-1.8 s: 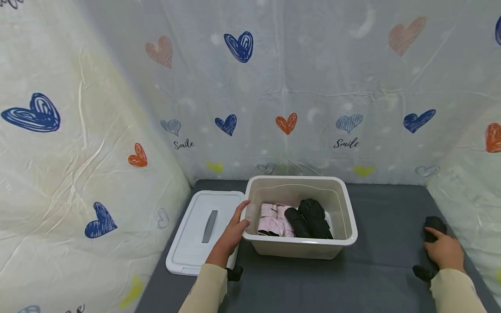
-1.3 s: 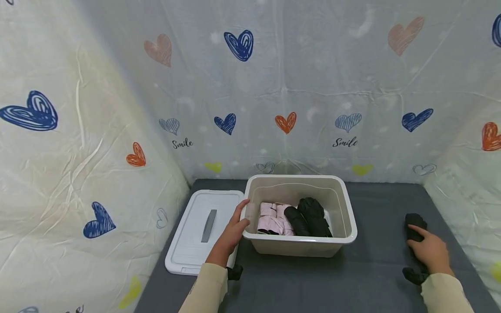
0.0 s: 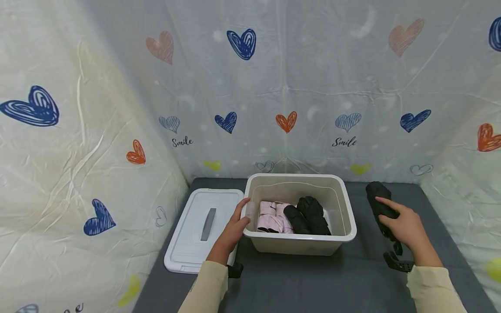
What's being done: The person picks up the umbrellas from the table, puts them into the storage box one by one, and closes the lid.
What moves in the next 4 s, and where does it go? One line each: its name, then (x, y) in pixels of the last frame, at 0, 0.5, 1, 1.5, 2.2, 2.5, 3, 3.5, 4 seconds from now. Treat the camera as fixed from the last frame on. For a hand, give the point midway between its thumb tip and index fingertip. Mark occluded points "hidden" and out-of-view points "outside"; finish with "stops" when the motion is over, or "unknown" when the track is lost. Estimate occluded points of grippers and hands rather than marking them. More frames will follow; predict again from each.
black folded umbrella: (384, 210) (376, 201) (364, 194) (348, 190) (329, 189) (321, 191) (312, 199) (309, 208) (313, 216)
right hand: (360, 203) (352, 197) (341, 192) (326, 189) (310, 192) (302, 193) (294, 201) (290, 207) (294, 201)

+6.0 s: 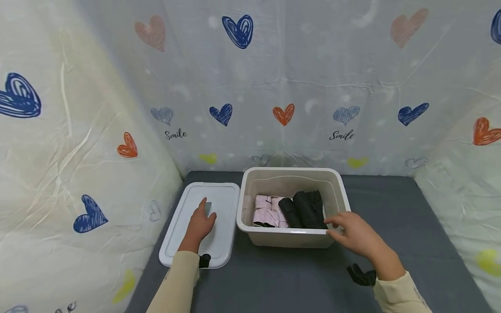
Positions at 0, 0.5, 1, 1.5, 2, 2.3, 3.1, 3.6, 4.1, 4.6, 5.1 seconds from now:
white lid with gray handle: (201, 223) (201, 223) (201, 223) (202, 222) (200, 216) (197, 208) (196, 188) (210, 185) (221, 186) (232, 187) (245, 188)
left hand: (196, 203) (190, 210) (189, 215) (193, 217) (188, 211) (184, 202) (184, 181) (196, 179) (208, 180) (218, 181) (230, 181)
right hand: (309, 226) (312, 232) (314, 230) (315, 231) (315, 230) (315, 230) (315, 230) (313, 230) (317, 231) stops

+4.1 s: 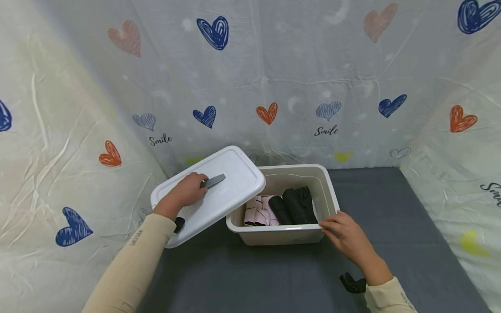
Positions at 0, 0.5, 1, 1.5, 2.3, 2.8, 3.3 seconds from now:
white lid with gray handle: (206, 189) (217, 189) (230, 189) (242, 191) (264, 191) (272, 192) (280, 193)
left hand: (195, 184) (205, 183) (217, 183) (230, 185) (250, 186) (257, 187) (264, 187)
right hand: (305, 227) (305, 225) (307, 226) (310, 226) (313, 224) (316, 218) (316, 218)

